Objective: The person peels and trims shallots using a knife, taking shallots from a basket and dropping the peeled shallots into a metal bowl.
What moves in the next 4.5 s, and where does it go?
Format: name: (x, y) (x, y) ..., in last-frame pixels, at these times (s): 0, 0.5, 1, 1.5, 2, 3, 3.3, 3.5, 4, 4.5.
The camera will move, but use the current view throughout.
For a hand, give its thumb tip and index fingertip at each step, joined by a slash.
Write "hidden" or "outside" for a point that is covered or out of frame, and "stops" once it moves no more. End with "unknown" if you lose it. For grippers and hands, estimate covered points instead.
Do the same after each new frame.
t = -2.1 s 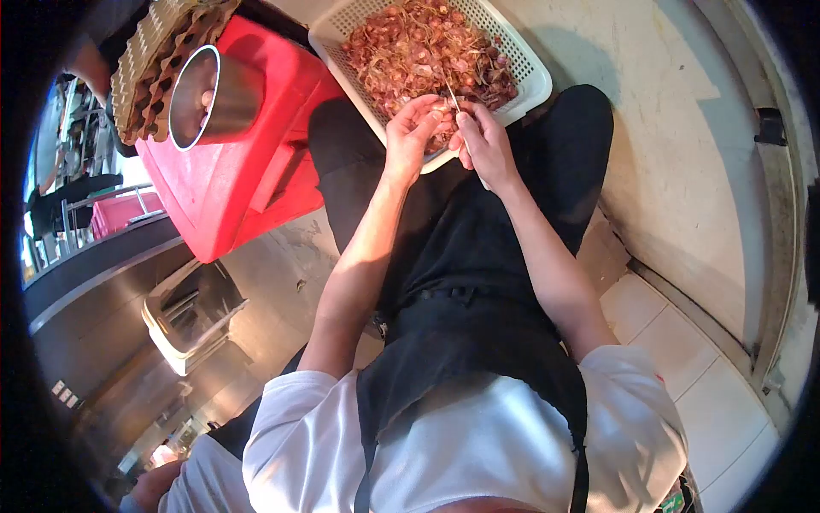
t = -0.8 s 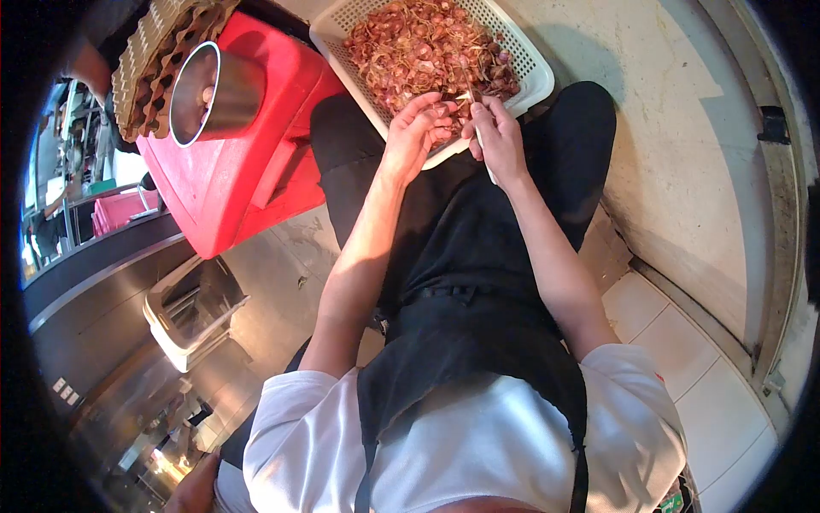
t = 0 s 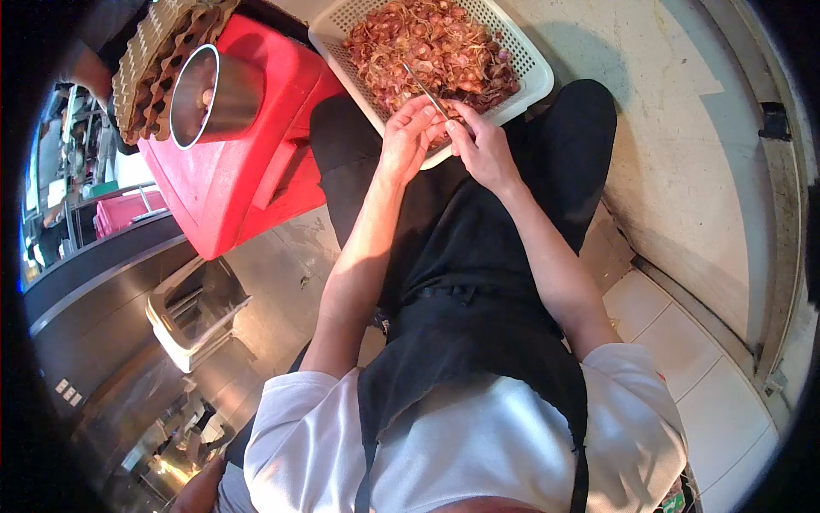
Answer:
small white-handled knife: (446, 115) (447, 111) (465, 134) (481, 157) (477, 150) (488, 116) (471, 109) stops
small shallot: (437, 117) (439, 114) (442, 121) (446, 128) (455, 118) (445, 113) (445, 112) (444, 113) (437, 112) (434, 113)
left hand: (427, 108)/(435, 98) (434, 111)/(442, 103) (448, 115)/(455, 109) (448, 115)/(453, 114) (455, 123)/(457, 109) (437, 116)/(447, 103) (438, 115)/(441, 105) (437, 114)/(438, 106) (432, 110)/(439, 99) (426, 106)/(438, 102)
right hand: (451, 123)/(451, 104) (452, 119)/(454, 112) (460, 117)/(463, 107) (457, 120)/(457, 114) (464, 119)/(459, 116) (486, 99)/(482, 95) (473, 108)/(480, 90) (466, 113)/(467, 96) (470, 109)/(467, 101) (468, 111)/(466, 105)

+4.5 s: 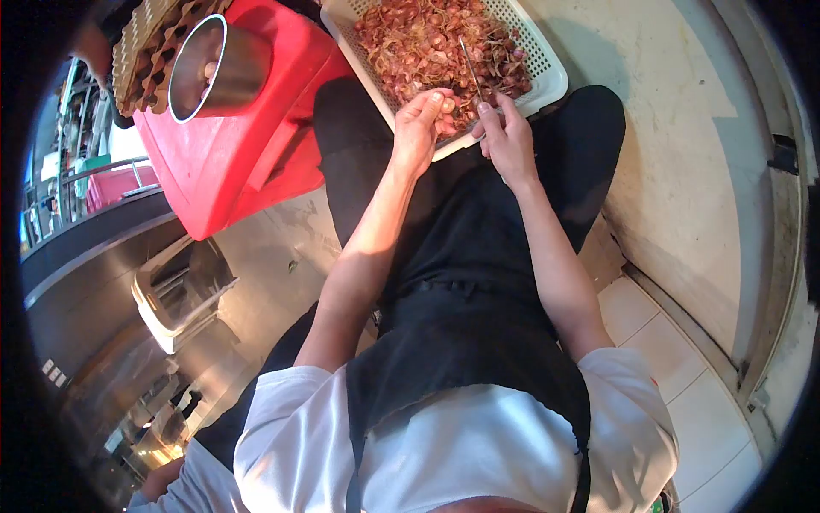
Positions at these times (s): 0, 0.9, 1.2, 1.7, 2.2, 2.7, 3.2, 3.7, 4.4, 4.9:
small white-handled knife: (482, 100) (459, 109) (469, 104) (462, 110) (461, 112) (462, 108) (482, 103) (465, 106) stops
right hand: (482, 105)/(479, 99) (463, 119)/(466, 99) (473, 113)/(471, 105) (466, 119)/(469, 104) (463, 122)/(466, 100) (468, 117)/(466, 104) (483, 111)/(484, 102) (470, 116)/(472, 103) stops

